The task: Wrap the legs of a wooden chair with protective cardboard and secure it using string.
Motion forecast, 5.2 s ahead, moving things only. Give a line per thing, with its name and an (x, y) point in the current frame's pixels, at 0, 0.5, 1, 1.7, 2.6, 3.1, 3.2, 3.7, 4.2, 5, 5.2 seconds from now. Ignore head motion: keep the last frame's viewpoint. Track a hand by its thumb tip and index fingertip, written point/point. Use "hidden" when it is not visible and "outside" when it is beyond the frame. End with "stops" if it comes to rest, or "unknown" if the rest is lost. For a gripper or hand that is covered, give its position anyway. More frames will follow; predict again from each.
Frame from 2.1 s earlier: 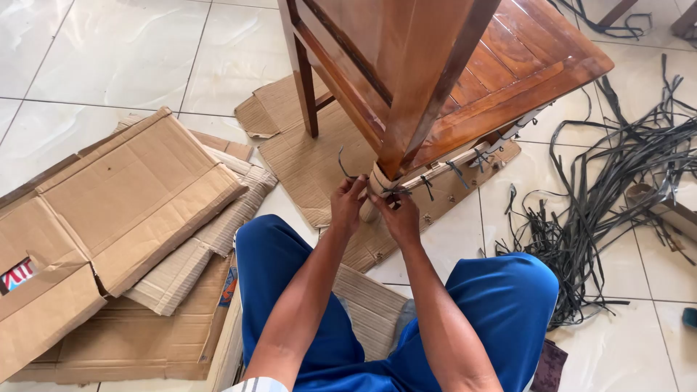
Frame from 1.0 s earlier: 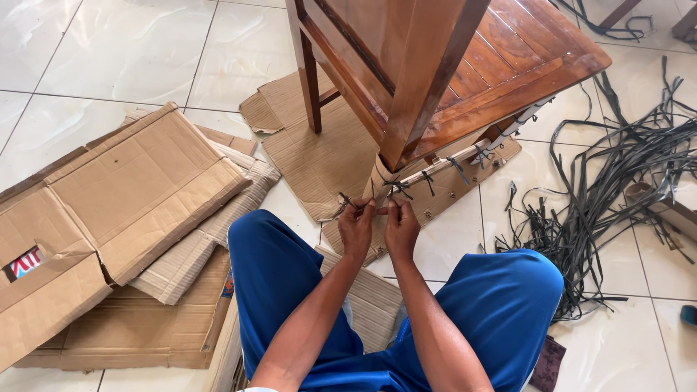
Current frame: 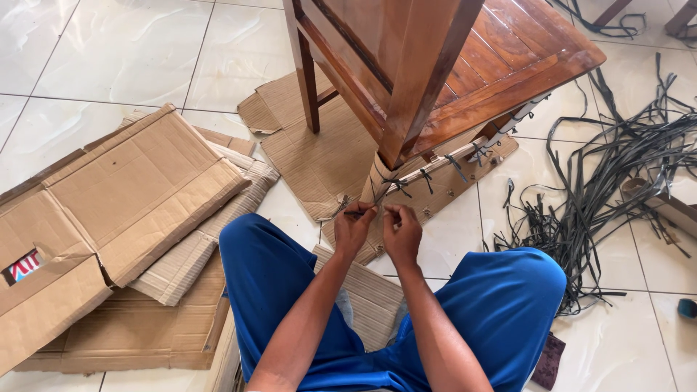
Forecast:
black string strip: (377, 200) (376, 196) (374, 192) (371, 192) (372, 193) (374, 194) (375, 194) (377, 187) stops
left hand: (377, 211)/(376, 207) (375, 220)/(377, 212) (367, 211)/(369, 206) (368, 192)/(371, 195) (370, 208)/(372, 199) (371, 207)/(371, 208) (370, 207)/(370, 209) (361, 193)/(365, 193) (362, 182)/(363, 186) (366, 184)/(367, 189) (375, 194)/(373, 198)
right hand: (386, 215)/(385, 210) (376, 199)/(379, 200) (383, 203)/(374, 201) (379, 202)/(375, 202) (377, 203)/(373, 201) (387, 202)/(382, 198) (386, 203)/(383, 199) (399, 197)/(392, 192) (395, 198)/(383, 192) (396, 200)/(389, 192) (391, 206)/(387, 201)

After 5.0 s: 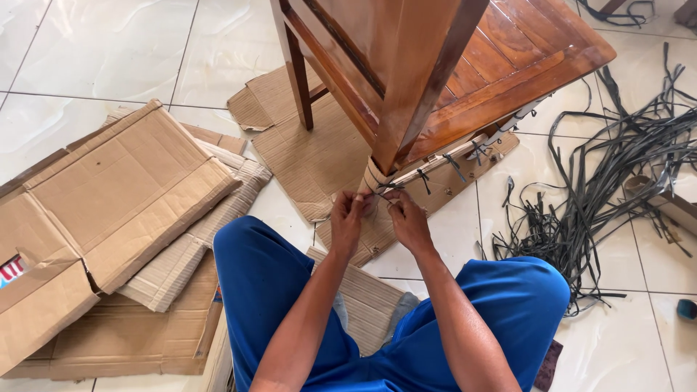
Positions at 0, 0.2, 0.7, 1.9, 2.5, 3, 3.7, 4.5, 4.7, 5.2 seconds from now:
left hand: (361, 193)/(362, 197) (370, 203)/(369, 207) (378, 220)/(378, 217) (367, 223)/(370, 218) (367, 198)/(371, 203) (370, 198)/(371, 201) (374, 216)/(373, 203) (367, 205)/(365, 204) stops
right hand: (392, 208)/(385, 200) (387, 215)/(383, 209) (387, 214)/(383, 211) (383, 214)/(371, 208) (376, 209)/(373, 205) (379, 207)/(380, 202) (379, 213)/(374, 207) (384, 200)/(381, 205) (383, 197)/(382, 200) (385, 196)/(383, 198)

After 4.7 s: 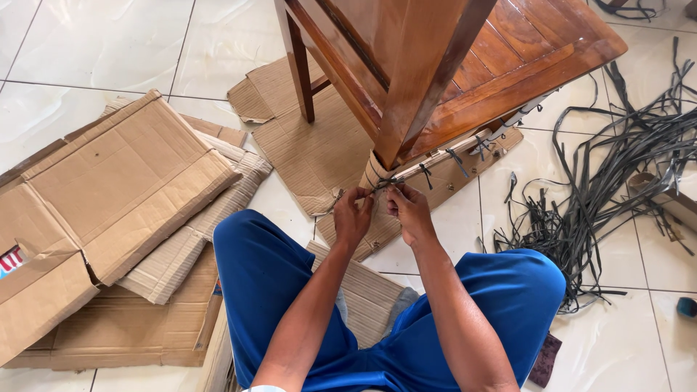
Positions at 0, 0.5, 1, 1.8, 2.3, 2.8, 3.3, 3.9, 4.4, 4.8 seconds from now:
black string strip: hidden hidden hidden hidden (490, 242) (480, 242) (414, 239) (396, 239) (383, 235) (390, 224)
left hand: (372, 197)/(370, 197) (372, 198)/(371, 198) (380, 215)/(378, 211) (402, 259)/(399, 257) (409, 261)/(406, 257) (405, 259)/(405, 255) (413, 234)/(414, 238) (352, 204)/(362, 210) (321, 201)/(332, 201) (337, 203)/(349, 206)
right hand: (389, 189)/(387, 192) (390, 188)/(389, 190) (422, 177)/(417, 177) (462, 234)/(464, 233) (474, 251)/(481, 246) (479, 252)/(477, 248) (421, 243)/(414, 238) (410, 260)/(417, 267) (421, 259)/(425, 265) (416, 265)/(425, 250)

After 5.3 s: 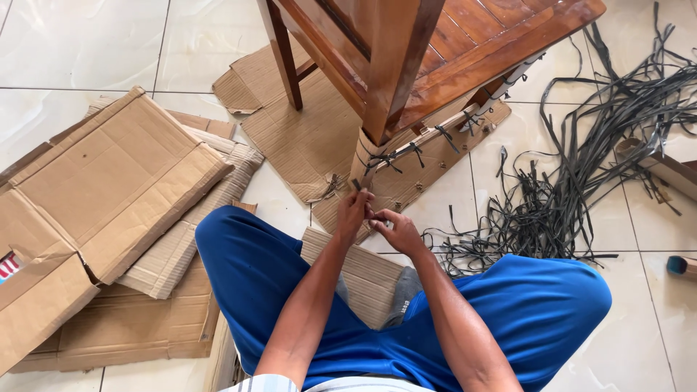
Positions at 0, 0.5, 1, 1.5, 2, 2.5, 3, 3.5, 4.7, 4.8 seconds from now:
black string strip: (370, 216) (412, 218) (373, 215) (372, 210) (376, 209) (378, 208) (378, 207) (379, 206) (369, 183) (369, 184)
left hand: (364, 190)/(371, 198) (346, 173)/(344, 165) (353, 170)/(359, 157) (351, 152)/(367, 157) (352, 153)/(363, 153) (354, 157)/(364, 150) (347, 171)/(362, 153) (349, 166)/(354, 162) (357, 188)/(356, 183) (359, 190)/(356, 185)
right hand: (373, 225)/(373, 219) (435, 179)/(428, 176) (376, 180)/(372, 170) (353, 185)/(364, 166) (352, 185)/(364, 175) (351, 184)/(359, 183) (350, 179)/(360, 179) (352, 182)/(358, 178) (380, 187)/(379, 174) (380, 188)/(379, 179)

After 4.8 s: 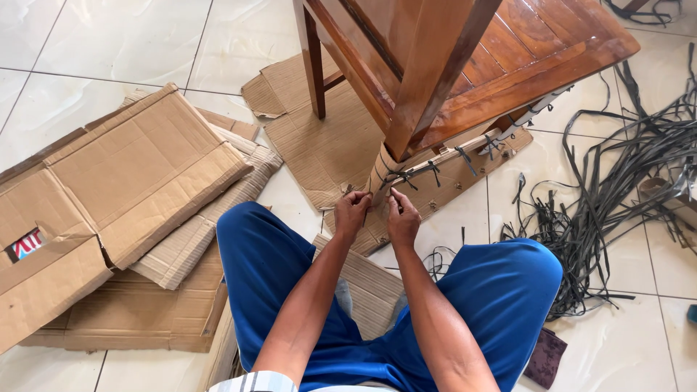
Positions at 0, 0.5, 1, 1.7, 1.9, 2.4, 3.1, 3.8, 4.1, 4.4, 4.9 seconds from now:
black string strip: (381, 193) (377, 203) (378, 204) (379, 203) (377, 199) (370, 195) (369, 196) (367, 193) (370, 193) stops
left hand: (370, 197)/(369, 193) (373, 207)/(370, 203) (375, 213)/(373, 211) (373, 208)/(379, 216) (370, 200)/(379, 210) (370, 196)/(369, 198) (374, 201)/(373, 202) (369, 194)/(368, 193) (373, 194)/(371, 195) (365, 198)/(368, 193) (369, 193)/(368, 196)
right hand: (392, 197)/(391, 188) (383, 204)/(382, 202) (379, 203)/(383, 202) (378, 198)/(379, 201) (377, 198)/(377, 199) (378, 200)/(381, 197) (379, 200)/(371, 188) (377, 203)/(369, 191) (373, 202)/(373, 199) stops

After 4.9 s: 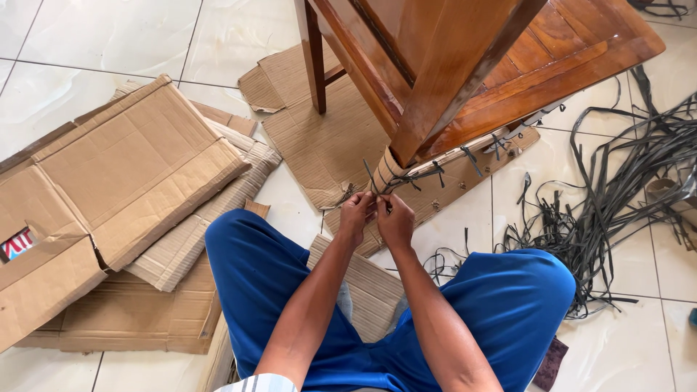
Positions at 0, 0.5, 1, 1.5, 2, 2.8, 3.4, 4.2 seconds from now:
left hand: (372, 193)/(371, 196) (374, 201)/(373, 196) (373, 209)/(370, 208) (369, 205)/(369, 205) (368, 198)/(370, 194) (360, 193)/(370, 192) (362, 198)/(373, 192) (370, 204)/(373, 201)

